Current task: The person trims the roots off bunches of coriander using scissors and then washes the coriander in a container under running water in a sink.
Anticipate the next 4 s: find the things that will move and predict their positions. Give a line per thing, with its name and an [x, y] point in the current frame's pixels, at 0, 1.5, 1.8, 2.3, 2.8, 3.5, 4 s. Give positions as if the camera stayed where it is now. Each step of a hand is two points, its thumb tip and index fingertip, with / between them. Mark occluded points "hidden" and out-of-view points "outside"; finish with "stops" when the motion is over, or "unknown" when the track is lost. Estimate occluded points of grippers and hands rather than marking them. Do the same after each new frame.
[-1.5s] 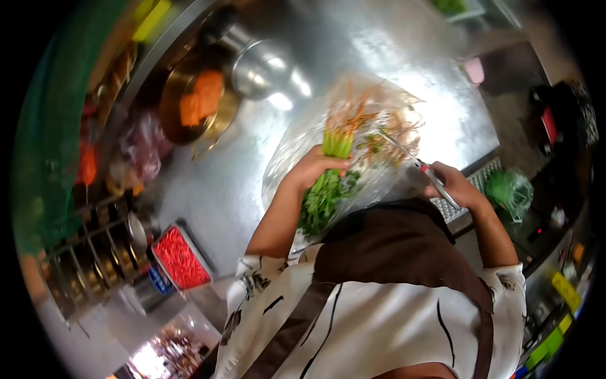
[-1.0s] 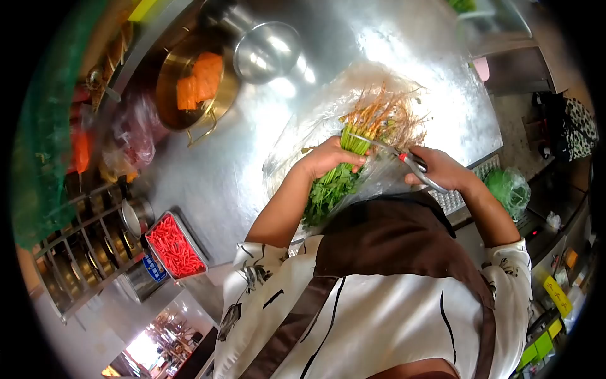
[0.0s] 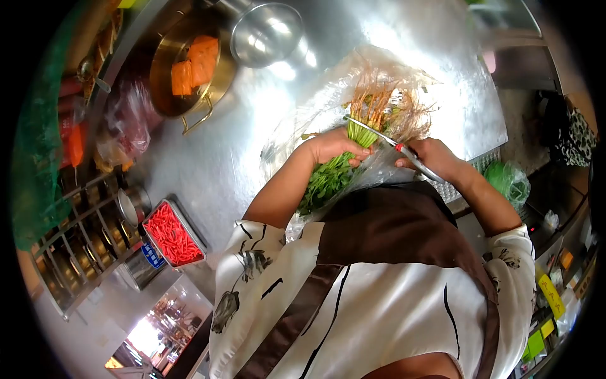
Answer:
bunch of coriander: [339, 165] [357, 135] [442, 56] outside stops
steel scissors with red trim: [396, 145] [403, 129] [403, 129] [403, 129] [403, 129] [385, 130] [413, 144]
clear plastic bag: [333, 128] [333, 128] [333, 128] [333, 128] [333, 128] [341, 140] [351, 131]
left hand: [372, 153]/[373, 150] [405, 132]/[389, 82] [368, 124]/[345, 91] [380, 146]/[368, 132] [356, 180]/[345, 173] [378, 189]/[379, 187] [366, 184]/[365, 181]
right hand: [398, 165]/[412, 157] [359, 153]/[367, 109] [498, 34]/[487, 29] outside [459, 15]/[459, 12] [403, 166]/[392, 137] [440, 163]/[430, 138]

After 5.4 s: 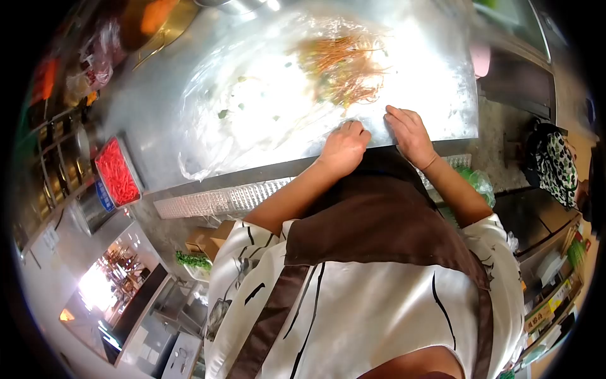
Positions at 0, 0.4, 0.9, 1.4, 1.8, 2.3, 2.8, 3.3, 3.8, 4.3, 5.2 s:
clear plastic bag: [289, 95] [282, 91] [284, 92] [271, 32] [373, 25] [528, 139] [535, 171] [542, 177] [534, 225] [538, 219] [487, 200]
left hand: [363, 142]/[363, 140] [256, 113]/[243, 95] [211, 147]/[201, 139] [222, 117]/[216, 65] [383, 164]/[381, 80] [526, 167]/[529, 148] [539, 209]/[533, 213] [542, 202]/[545, 183] [527, 254]/[546, 242] [547, 243]/[544, 240] [507, 192]/[513, 182]
right hand: [397, 126]/[390, 115] [350, 108]/[349, 103] [373, 48]/[384, 24] [280, 113]/[273, 78] [454, 135]/[431, 98] [526, 247]/[549, 237] [520, 225]/[538, 219] [532, 221]/[533, 220] [543, 252]/[546, 252] [530, 280]/[530, 283] [489, 208]/[489, 218]

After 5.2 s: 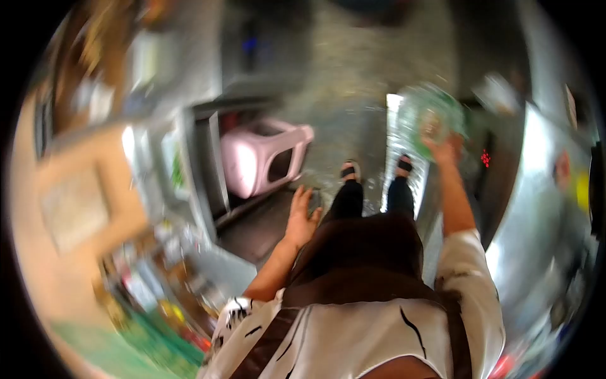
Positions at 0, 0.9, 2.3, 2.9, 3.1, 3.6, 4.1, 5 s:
bunch of coriander: [176, 171] [176, 171] [176, 171] [176, 171] [176, 171] [180, 172] [191, 165] [175, 173]
white plastic tub: [174, 166] [174, 166] [193, 163] [195, 163] [198, 164] [204, 163] stops
left hand: [318, 210]/[310, 191] [197, 237]/[191, 235] [203, 189]/[204, 188] [193, 189]/[190, 191] [196, 191]/[192, 199] [176, 168]/[171, 167] [187, 153]/[191, 156] [182, 172]/[181, 180]
right hand: [427, 142]/[452, 133] [173, 174]/[172, 167] [197, 159]/[200, 159] [191, 156]/[194, 158] [195, 163]/[198, 163] [183, 164]/[189, 164] [189, 156]/[199, 153] [159, 164]/[155, 155]

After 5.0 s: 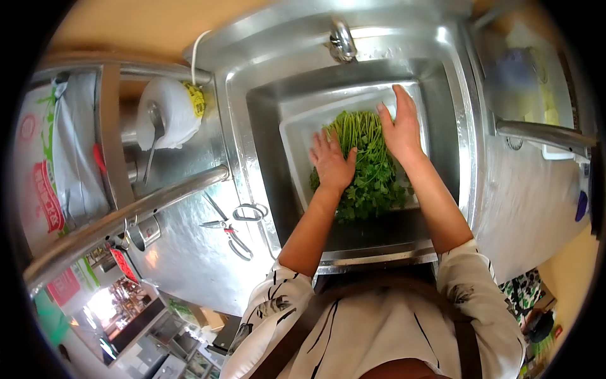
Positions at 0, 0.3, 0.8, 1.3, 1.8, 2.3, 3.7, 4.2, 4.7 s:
metal tap handle: [331, 45] [342, 69] [338, 74] stops
left hand: [351, 149]/[326, 133] [328, 120]/[339, 110] [350, 113]/[356, 107] [359, 147]/[345, 146] [340, 148]/[310, 138] [333, 160]/[319, 140] [338, 175]/[318, 160] [335, 174]/[320, 161] [330, 179]/[319, 166]
right hand: [381, 106]/[399, 85] [323, 118]/[313, 102] [365, 107]/[359, 103] [369, 135]/[386, 145] [380, 145]/[394, 130] [359, 145]/[355, 136] [340, 155]/[337, 151] [348, 148]/[349, 147] [428, 197]/[423, 188]

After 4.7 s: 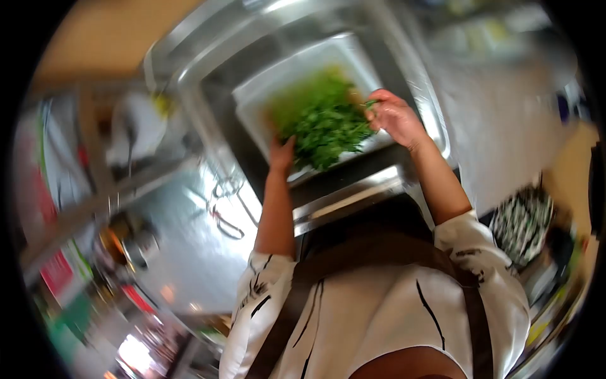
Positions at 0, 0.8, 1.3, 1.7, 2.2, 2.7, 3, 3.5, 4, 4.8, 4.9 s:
bunch of coriander: [325, 121] [313, 115] [313, 115] [318, 118] [325, 123] [323, 123] [321, 126] [319, 135] [320, 125] [324, 125] [326, 127]
left hand: [293, 137]/[281, 132] [284, 141]/[277, 137] [278, 121]/[275, 122] [278, 119]/[280, 125] [290, 114]/[280, 116] [296, 107]/[285, 114] [292, 117]/[285, 125] [301, 111]/[302, 127] [298, 120]/[270, 113] [301, 130]/[294, 121] [290, 125]/[282, 125]
right hand: [378, 107]/[370, 101] [440, 292]/[441, 294] [460, 258]/[453, 259] [503, 212]/[501, 205] [361, 101]/[370, 108] [333, 90]/[348, 82] [317, 104]/[332, 89] [308, 108]/[327, 102] [328, 98]/[337, 70] [336, 103]/[323, 88] [333, 97]/[335, 78]

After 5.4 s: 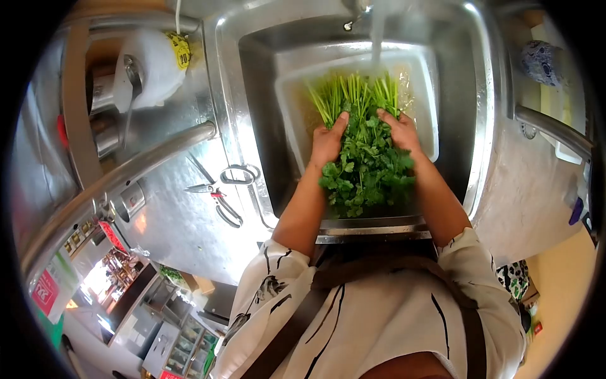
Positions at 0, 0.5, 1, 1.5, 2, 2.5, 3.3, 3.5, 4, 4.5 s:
bunch of coriander: [364, 144] [365, 133] [366, 130] [366, 144] [366, 132] [359, 134] [360, 136] [362, 134] [372, 131] [383, 133]
left hand: [344, 115]/[342, 133] [352, 126]/[338, 104] [321, 119]/[307, 115] [350, 116]/[344, 127] [355, 134]/[332, 110] [351, 98]/[342, 103] [334, 104]/[329, 110] [335, 105]/[331, 111] [359, 128]/[332, 99] [368, 120]/[357, 100]
right hand: [377, 110]/[378, 111] [376, 121]/[377, 99] [405, 104]/[403, 95] [373, 114]/[372, 116] [376, 117]/[391, 95] [367, 93]/[370, 98] [360, 117]/[359, 114] [366, 111]/[366, 109] [384, 102]/[382, 104] [407, 108]/[404, 109]

